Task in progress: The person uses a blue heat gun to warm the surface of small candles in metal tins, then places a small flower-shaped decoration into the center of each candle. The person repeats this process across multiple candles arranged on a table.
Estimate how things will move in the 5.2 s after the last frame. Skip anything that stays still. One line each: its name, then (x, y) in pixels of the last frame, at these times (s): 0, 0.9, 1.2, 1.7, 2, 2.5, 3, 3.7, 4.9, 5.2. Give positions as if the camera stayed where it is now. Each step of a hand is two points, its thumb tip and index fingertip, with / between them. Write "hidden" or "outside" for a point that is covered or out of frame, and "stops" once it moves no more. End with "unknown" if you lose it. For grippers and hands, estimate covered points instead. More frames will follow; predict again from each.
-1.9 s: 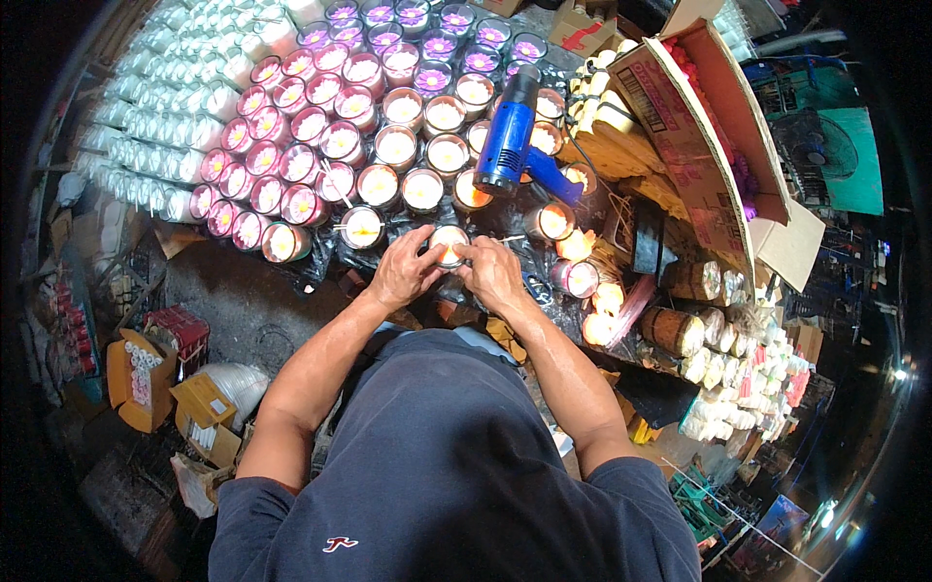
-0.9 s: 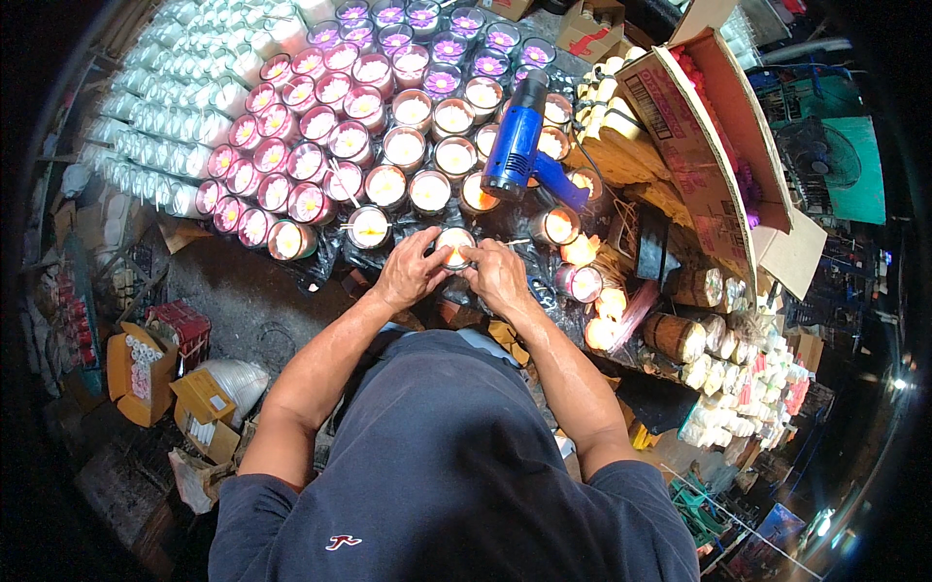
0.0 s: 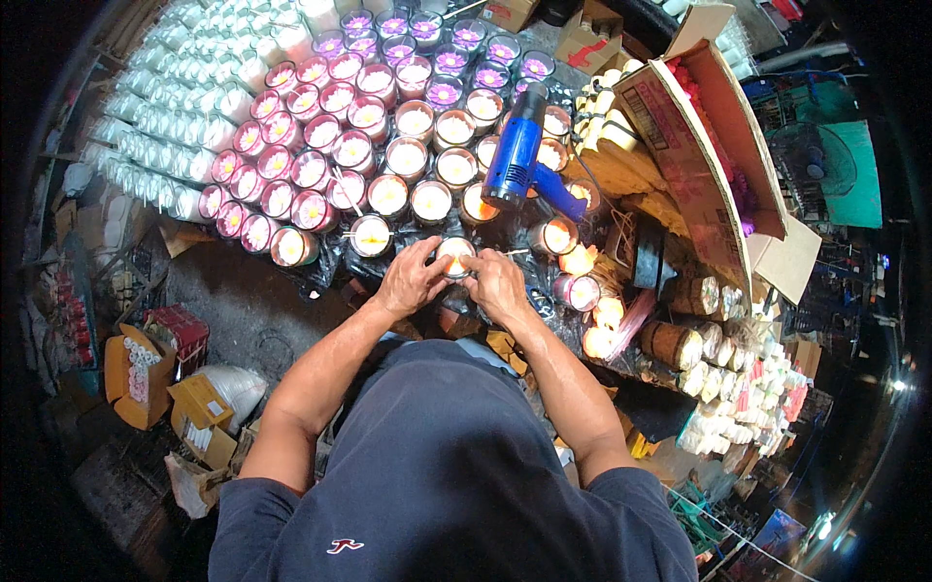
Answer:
right hand: (466, 281)/(464, 260) (467, 287)/(464, 265) (467, 282)/(464, 260) (467, 282)/(464, 261) (466, 283)/(463, 261) (465, 273)/(463, 252) (466, 262)/(461, 242) (457, 284)/(453, 263) (480, 241)/(482, 237) (492, 254)/(490, 249)

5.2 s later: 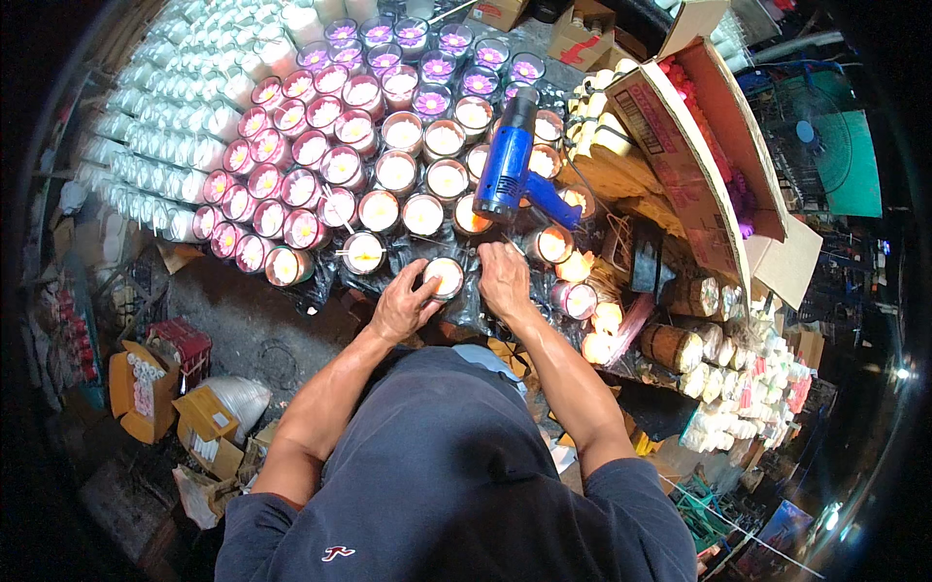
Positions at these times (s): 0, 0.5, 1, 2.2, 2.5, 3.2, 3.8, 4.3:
glass candle with orange flower: (443, 276) (448, 257) (448, 250) stops
left hand: (436, 303)/(437, 276) (446, 283)/(443, 256) (445, 276)/(443, 250) (442, 277)/(441, 250) (442, 277)/(443, 252) (439, 285)/(438, 258) (430, 301)/(426, 281) (424, 309)/(425, 297)
right hand: (487, 263)/(485, 258) (527, 304)/(528, 304) (467, 292)/(479, 266) (453, 277)/(455, 252) (454, 277)/(455, 251) (453, 278)/(456, 251) (452, 277)/(458, 247) (476, 304)/(485, 296)

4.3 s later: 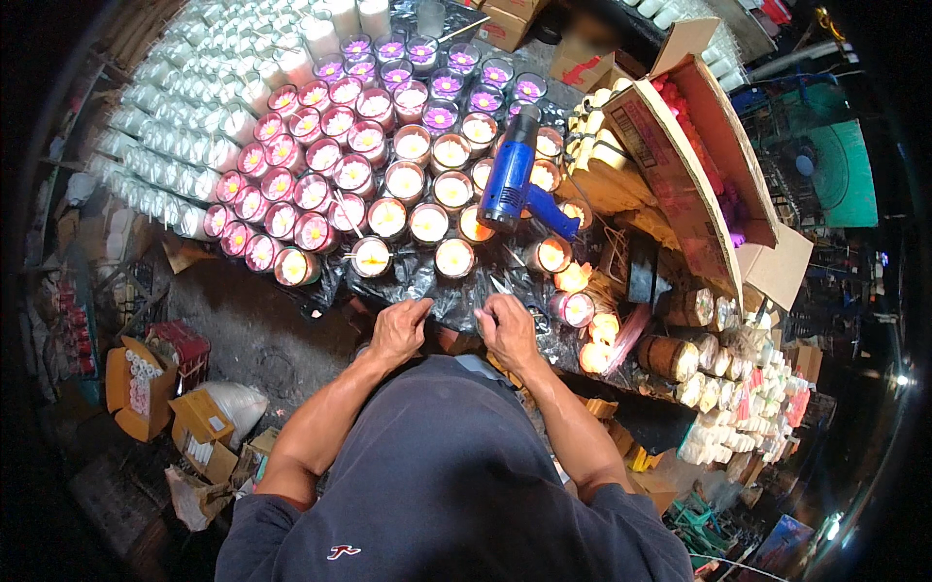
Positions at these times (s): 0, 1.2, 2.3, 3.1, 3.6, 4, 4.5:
left hand: (426, 315)/(427, 304) (428, 313)/(427, 295) (298, 310)/(289, 292) (321, 308)/(317, 280) (301, 293)/(298, 277) (304, 309)/(304, 297) (369, 350)/(370, 338)
right hand: (477, 311)/(486, 304) (478, 308)/(487, 298) (333, 293)/(337, 285) (316, 274)/(316, 261) (308, 269)/(311, 260) (428, 316)/(436, 313) (503, 330)/(518, 324)

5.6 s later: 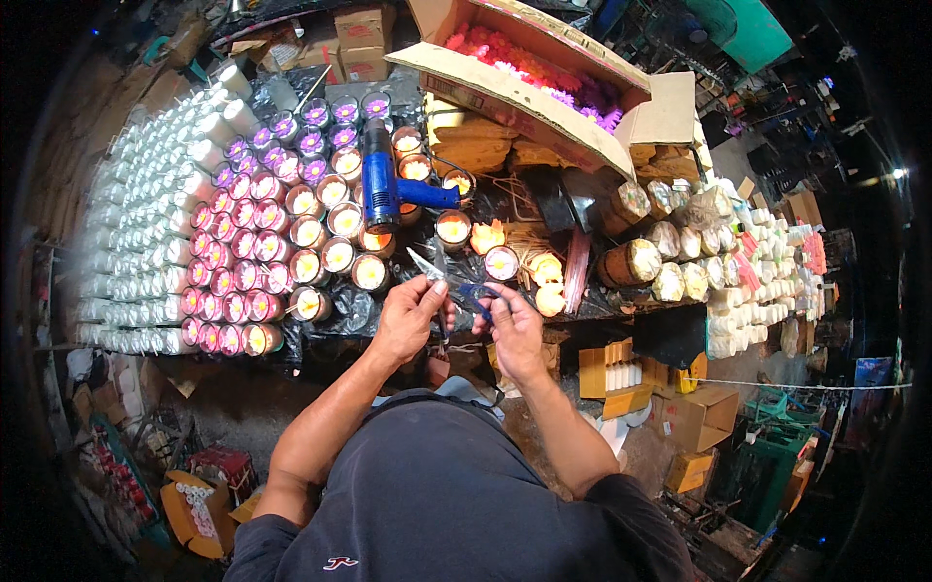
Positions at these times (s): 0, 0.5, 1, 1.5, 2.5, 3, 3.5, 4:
blue-handled scissors: (454, 287) (442, 320) (416, 360) (410, 376) (440, 391) (465, 383) (473, 346) (468, 331)
left hand: (449, 289)/(456, 295) (436, 328)/(432, 313) (419, 369)/(415, 371) (406, 397)/(399, 394) (436, 404)/(441, 381) (439, 333)/(439, 322) (452, 301)/(452, 300) (450, 296)/(448, 297)
right hand: (497, 298)/(489, 285) (461, 338)/(455, 332) (437, 349)/(439, 326) (456, 323)/(452, 327) (421, 409)/(432, 402) (460, 400)/(453, 394) (465, 354)/(464, 357) (465, 338)/(457, 343)

